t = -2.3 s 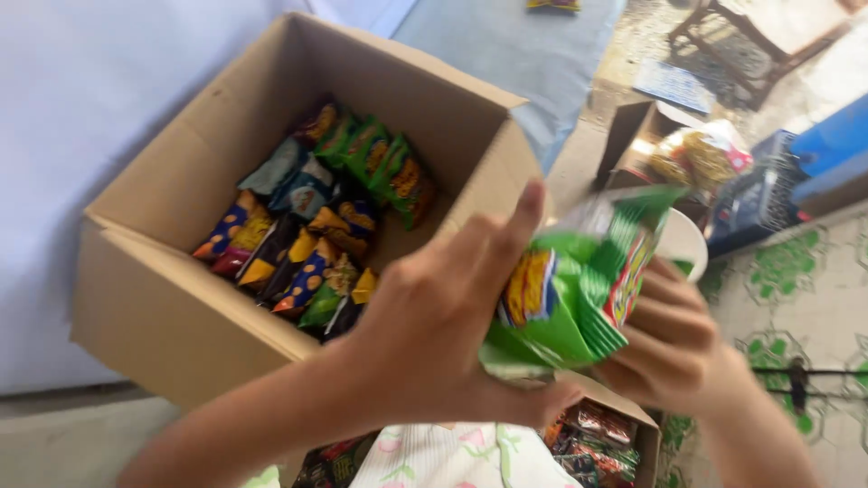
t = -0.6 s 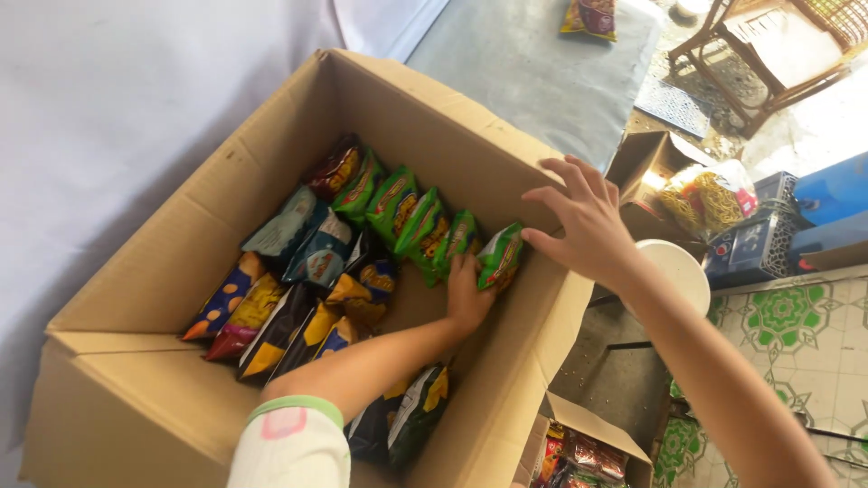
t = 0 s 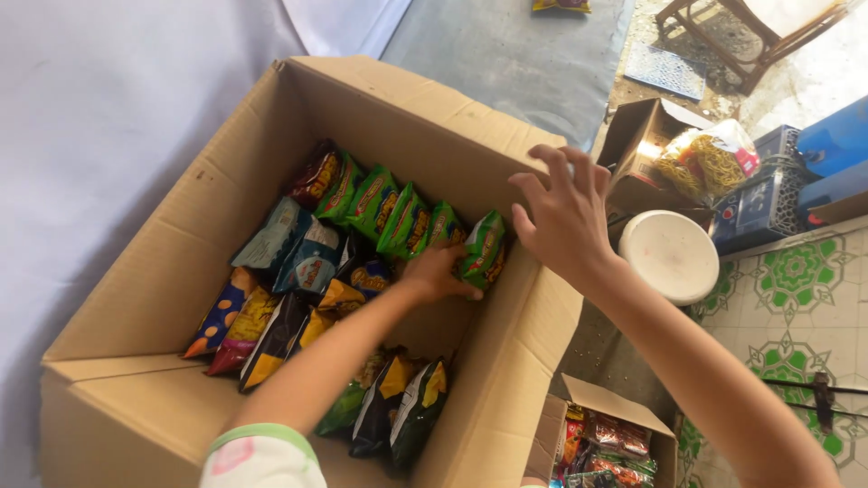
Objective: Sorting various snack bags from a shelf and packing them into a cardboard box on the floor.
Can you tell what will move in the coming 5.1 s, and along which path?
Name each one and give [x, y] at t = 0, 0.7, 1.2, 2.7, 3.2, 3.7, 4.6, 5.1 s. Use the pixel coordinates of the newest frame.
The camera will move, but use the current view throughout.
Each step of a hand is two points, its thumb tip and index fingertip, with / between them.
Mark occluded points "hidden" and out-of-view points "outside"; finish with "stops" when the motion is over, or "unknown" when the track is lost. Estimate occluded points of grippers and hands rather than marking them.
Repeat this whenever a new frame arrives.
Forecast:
green Super Crunch bag: [445, 228] [452, 245] [459, 229] hidden hidden hidden [463, 255] [463, 255]
green Super Crunch bag: [483, 249] [473, 275] [493, 276] stops
green Super Crunch bag: hidden hidden hidden outside outside outside outside [418, 282]
green Super Crunch bag: hidden hidden hidden outside outside hidden outside [703, 340]
left hand: [477, 297]/[467, 251] [455, 241]/[456, 240] [486, 243]/[455, 230] unknown
right hand: [517, 212]/[520, 185] [505, 286]/[499, 272] [480, 226]/[473, 202] outside outside outside outside [682, 401]/[686, 349]

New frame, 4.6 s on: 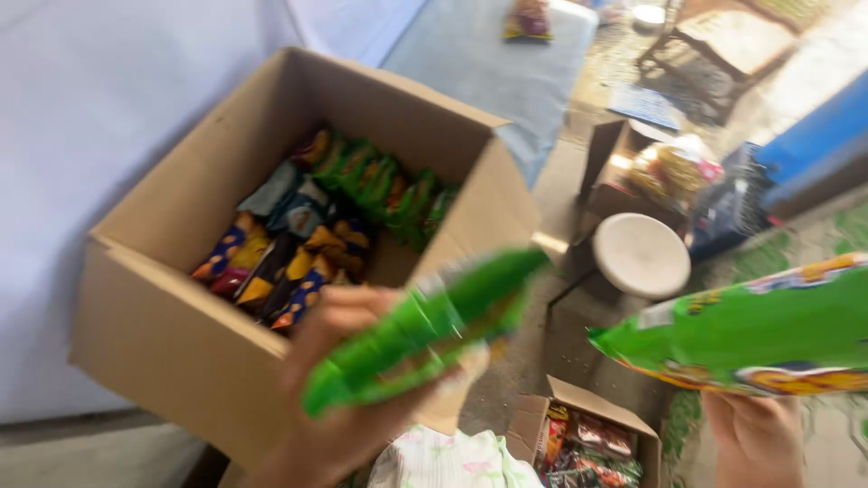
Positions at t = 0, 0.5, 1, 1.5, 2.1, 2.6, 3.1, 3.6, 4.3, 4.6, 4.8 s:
green Super Crunch bag: [427, 332] [357, 214] [358, 253] [368, 250] stops
green Super Crunch bag: [753, 332] [537, 200] [479, 171] [357, 175] [333, 241] [359, 245] hidden hidden hidden hidden hidden
left hand: [461, 371]/[412, 331] [348, 204]/[336, 201] [341, 251]/[331, 244] [360, 189]/[349, 155] [386, 261]/[374, 250] [392, 233]/[361, 190] [675, 329]/[712, 287] outside unknown
right hand: [723, 380]/[743, 354] [534, 257]/[538, 221] [479, 234]/[480, 216] [417, 208]/[422, 170] [415, 210]/[414, 191] [444, 231]/[450, 198] [742, 473]/[731, 456] outside outside outside outside

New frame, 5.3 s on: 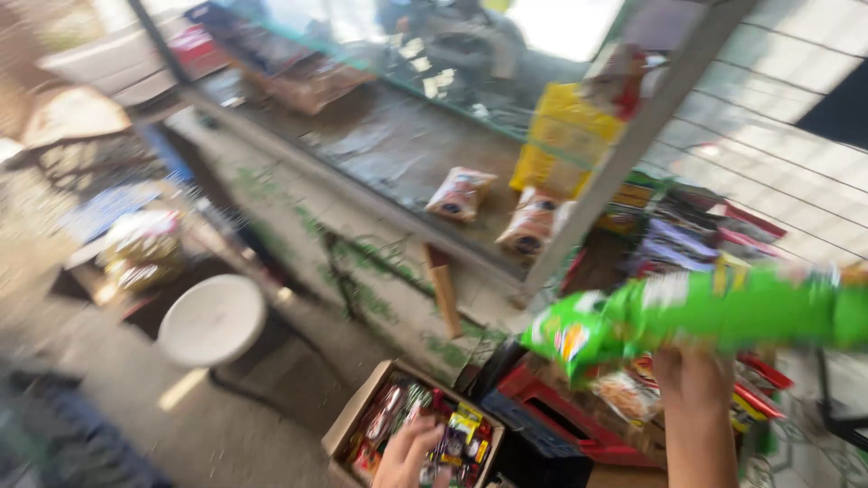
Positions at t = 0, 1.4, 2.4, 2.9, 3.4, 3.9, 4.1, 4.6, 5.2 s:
green Super Crunch bag: [610, 329] outside outside outside outside outside outside outside outside
green Super Crunch bag: [759, 309] hidden outside outside outside outside outside outside outside
left hand: [444, 466]/[439, 430] outside outside outside outside outside outside outside outside

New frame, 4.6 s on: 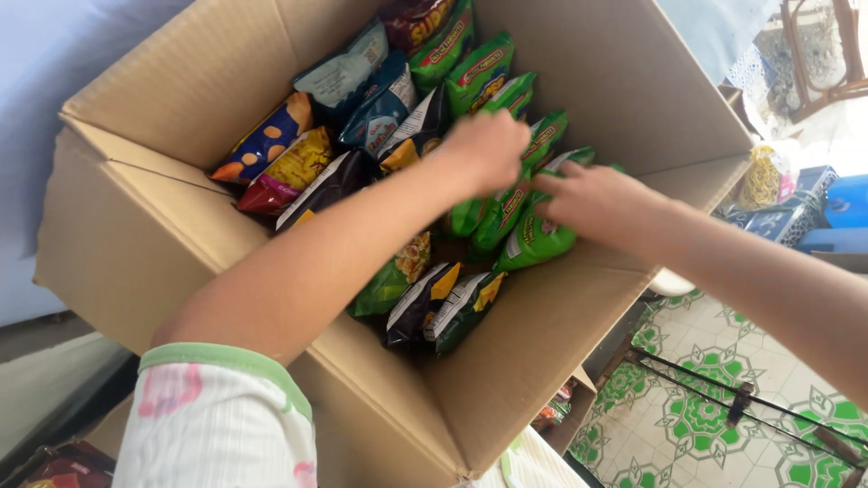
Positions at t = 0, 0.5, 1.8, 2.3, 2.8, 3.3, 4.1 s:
green Super Crunch bag: [503, 214] [507, 197] [484, 233] hidden hidden hidden hidden
green Super Crunch bag: [538, 233] [536, 241] [518, 247] hidden hidden hidden hidden
left hand: [500, 159]/[505, 147] [493, 232]/[493, 220] [563, 182]/[541, 158] [541, 142]/[528, 136] [755, 399]/[777, 370] outside outside
right hand: [569, 222]/[546, 214] [547, 239]/[547, 242] [757, 319]/[757, 306] outside/[698, 477] outside outside outside

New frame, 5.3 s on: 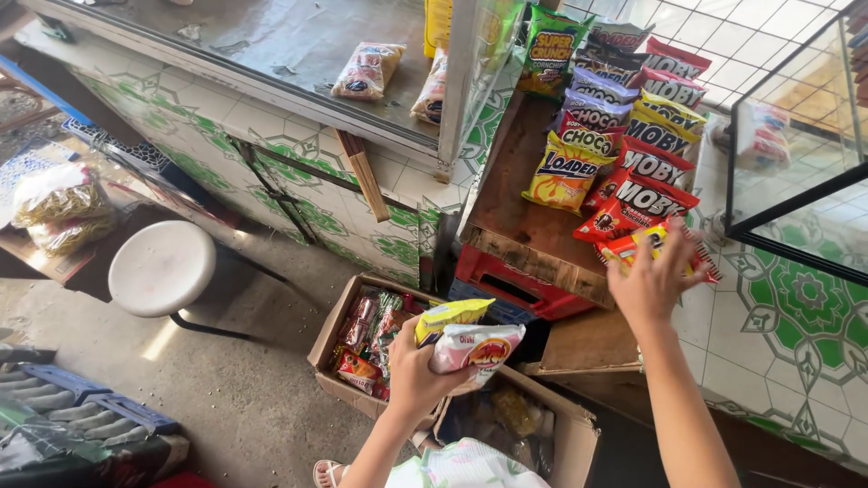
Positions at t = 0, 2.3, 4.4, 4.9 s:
green Super Crunch bag: [549, 53] [477, 205] outside outside
white and pink Kirei snack bag: [476, 355] [369, 382] hidden outside
yellow Loaded snack bag: [450, 319] [343, 369] outside outside
left hand: [471, 372]/[448, 346] [313, 408]/[301, 399] unknown
right hand: [614, 264]/[644, 240] [496, 180]/[496, 168] outside outside

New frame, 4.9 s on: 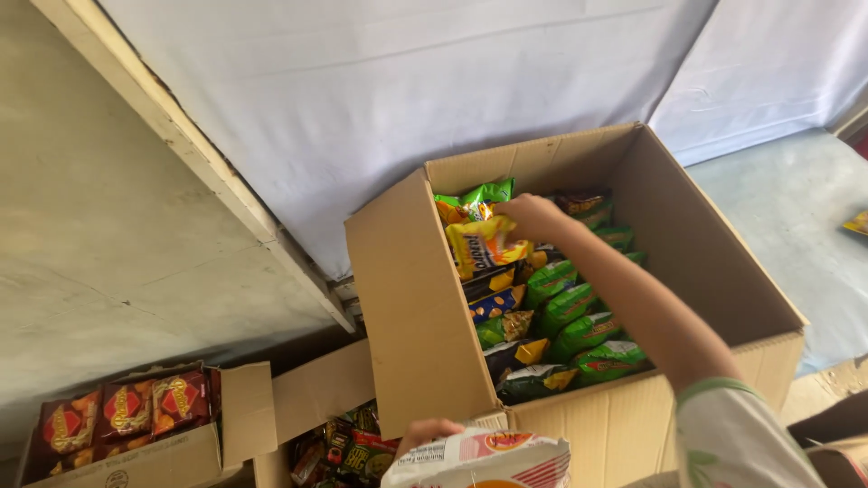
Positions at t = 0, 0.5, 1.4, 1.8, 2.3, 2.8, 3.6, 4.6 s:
white and pink Kirei snack bag: [477, 462] [476, 392] [474, 278] [469, 272] [487, 266] [487, 266] hidden hidden
yellow Loaded snack bag: [486, 245] [472, 231] [472, 231] [472, 231] [472, 231] [472, 231] hidden hidden
right hand: [506, 250]/[497, 216] [484, 236]/[476, 207] [487, 283]/[465, 257] [453, 284]/[455, 248] [517, 296]/[531, 252] outside unknown

